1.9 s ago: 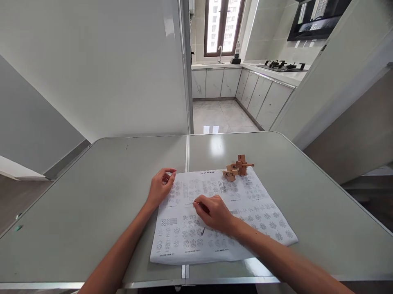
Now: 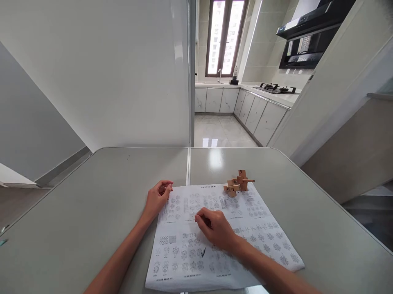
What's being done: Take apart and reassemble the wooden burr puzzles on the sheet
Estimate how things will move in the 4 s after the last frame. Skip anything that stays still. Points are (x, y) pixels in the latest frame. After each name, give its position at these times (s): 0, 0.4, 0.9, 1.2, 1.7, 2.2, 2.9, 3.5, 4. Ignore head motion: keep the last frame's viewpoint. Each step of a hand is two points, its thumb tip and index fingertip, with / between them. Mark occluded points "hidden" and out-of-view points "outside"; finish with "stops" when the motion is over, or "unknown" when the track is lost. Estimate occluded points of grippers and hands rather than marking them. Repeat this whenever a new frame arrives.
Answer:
right hand: (198, 217)/(200, 226) (199, 214)/(201, 222) (199, 213)/(201, 223) (201, 210)/(202, 220) (216, 189)/(215, 199) (228, 180)/(222, 190) (226, 182)/(222, 187) (240, 175)/(234, 183) (246, 174)/(242, 176)

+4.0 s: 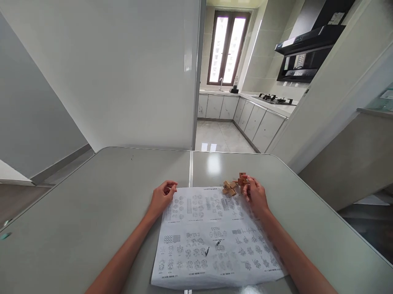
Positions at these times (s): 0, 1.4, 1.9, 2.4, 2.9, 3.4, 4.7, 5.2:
reddish wooden flat-slat burr puzzle: (243, 180) (204, 216) (199, 213) (198, 213) (198, 212) (199, 210) (200, 207) (203, 204)
left hand: (176, 186)/(177, 187) (207, 246)/(211, 201) (206, 235)/(206, 203) (206, 233)/(205, 202) (206, 232)/(204, 201) (206, 231)/(204, 203) (201, 210)/(204, 210) (205, 221)/(201, 194)
right hand: (248, 177)/(243, 179) (210, 220)/(215, 240) (207, 214)/(211, 228) (207, 211)/(209, 226) (208, 207)/(212, 221) (208, 205)/(212, 218) (206, 209)/(205, 220) (211, 210)/(211, 220)

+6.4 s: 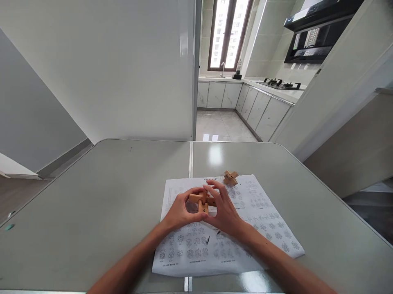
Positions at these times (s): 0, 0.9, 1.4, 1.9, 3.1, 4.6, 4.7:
reddish wooden flat-slat burr puzzle: (203, 202) (193, 193) (194, 194) (194, 194) (198, 200) (204, 208) (205, 209)
left hand: (207, 215)/(206, 191) (196, 202)/(191, 178) (198, 206)/(193, 180) (197, 204)/(192, 180) (204, 218)/(200, 185) (203, 207)/(206, 219) (204, 209)/(208, 220)
right hand: (202, 211)/(204, 188) (200, 219)/(203, 193) (199, 219)/(203, 193) (199, 220)/(201, 195) (208, 200)/(203, 197) (209, 201)/(197, 203) (209, 202)/(198, 205)

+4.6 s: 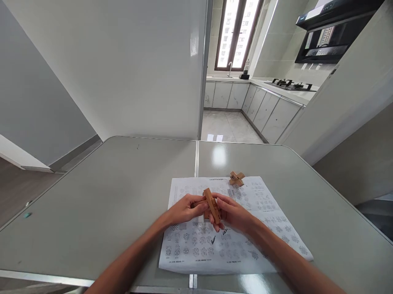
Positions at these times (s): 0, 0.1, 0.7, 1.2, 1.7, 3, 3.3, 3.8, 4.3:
left hand: (210, 205)/(212, 217) (211, 207)/(214, 218) (211, 204)/(206, 216) (213, 206)/(208, 218) (213, 203)/(209, 216) (201, 198)/(199, 200) (199, 201)/(194, 206) (202, 205)/(196, 200) (215, 230)/(212, 192)
right hand: (216, 199)/(203, 200) (215, 200)/(204, 203) (219, 199)/(209, 202) (223, 202)/(211, 205) (226, 197)/(214, 202) (215, 195)/(214, 192) (215, 195)/(215, 185) (213, 197)/(211, 193) (215, 199)/(208, 193)

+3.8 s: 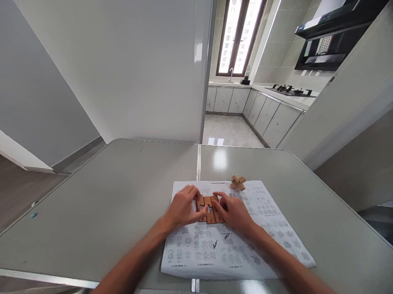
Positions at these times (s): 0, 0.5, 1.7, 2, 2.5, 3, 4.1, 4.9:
reddish wooden flat-slat burr puzzle: (209, 209) (210, 209) (191, 190) (191, 189) (190, 188) (190, 188) (191, 191) (183, 189)
small light wooden block burr puzzle: (238, 183) (238, 183) (238, 183) (238, 183) (237, 181) (235, 182) (222, 184) (207, 201)
left hand: (204, 208)/(199, 203) (217, 233)/(214, 195) (198, 198)/(190, 179) (197, 197)/(190, 179) (196, 195)/(189, 179) (196, 195)/(189, 179) (198, 197)/(193, 181) (212, 218)/(209, 194)
right hand: (215, 200)/(213, 196) (217, 202)/(210, 196) (215, 202)/(209, 195) (218, 197)/(213, 191) (229, 186)/(230, 176) (227, 185)/(228, 177) (220, 194)/(219, 190) (216, 203)/(212, 203)

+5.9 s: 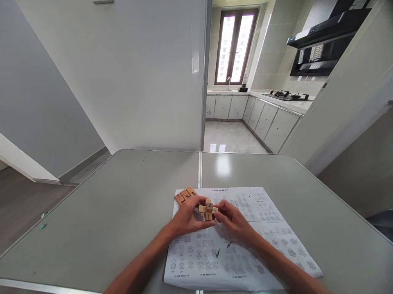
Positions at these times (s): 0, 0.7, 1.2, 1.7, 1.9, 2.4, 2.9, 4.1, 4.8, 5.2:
small light wooden block burr puzzle: (208, 210) (208, 212) (211, 213) (211, 215) (211, 214) (211, 211) (213, 212) (210, 205) (212, 206) (216, 208)
left hand: (215, 225)/(210, 205) (216, 227)/(208, 207) (218, 231)/(214, 204) (219, 232)/(214, 205) (219, 233)/(214, 205) (218, 228)/(213, 202) (220, 231)/(217, 200) (216, 218)/(209, 194) (214, 217)/(208, 195) (215, 220)/(211, 199)
right hand: (216, 211)/(216, 213) (216, 214)/(212, 208) (218, 215)/(215, 212) (220, 216)/(216, 213) (218, 215)/(216, 214) (217, 213)/(214, 204) (219, 212)/(210, 203) (214, 216)/(212, 201) (223, 205)/(218, 207) (228, 194)/(229, 204)

